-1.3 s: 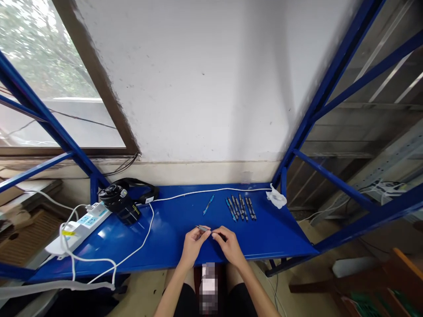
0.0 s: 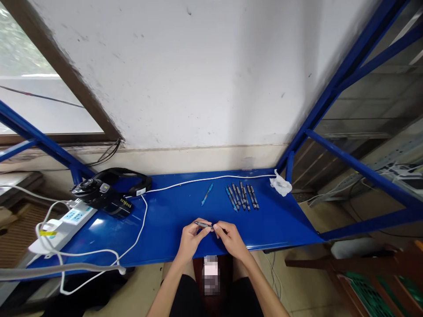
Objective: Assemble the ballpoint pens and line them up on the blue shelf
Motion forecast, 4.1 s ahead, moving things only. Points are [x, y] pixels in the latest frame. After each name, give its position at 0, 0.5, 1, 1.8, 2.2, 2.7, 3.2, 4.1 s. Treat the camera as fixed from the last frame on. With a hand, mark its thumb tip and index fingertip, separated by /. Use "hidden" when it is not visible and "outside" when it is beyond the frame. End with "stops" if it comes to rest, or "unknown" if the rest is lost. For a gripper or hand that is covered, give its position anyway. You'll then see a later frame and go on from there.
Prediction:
clear gray ballpoint pen: [206, 226] [207, 226] [206, 225] [206, 224] [198, 222] [196, 219] [197, 221] [197, 222]
left hand: [210, 228]/[211, 226] [210, 228]/[212, 226] [210, 226]/[211, 225] [208, 225]/[210, 224] [196, 217]/[200, 219] [196, 219]/[198, 221] [195, 219]/[203, 225] [196, 220]/[201, 227]
right hand: [214, 226]/[217, 238] [213, 228]/[215, 232] [213, 227]/[213, 234] [216, 226]/[215, 230] [205, 300]/[201, 296] [214, 307]/[209, 293] [213, 307]/[205, 294] [213, 308]/[205, 292]

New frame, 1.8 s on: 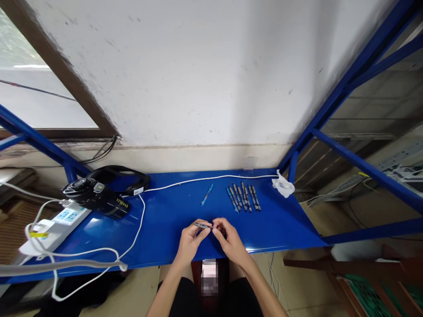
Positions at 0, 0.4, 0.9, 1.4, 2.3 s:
clear gray ballpoint pen: [206, 226] [198, 224] [196, 221] [197, 223] [197, 225]
left hand: [208, 228]/[210, 226] [196, 220]/[200, 220] [196, 221]/[198, 223] [195, 221]/[203, 227] [196, 222]/[201, 229]
right hand: [216, 229]/[215, 233] [204, 302]/[200, 298] [213, 308]/[208, 294] [211, 309]/[204, 295] [211, 309]/[204, 293]

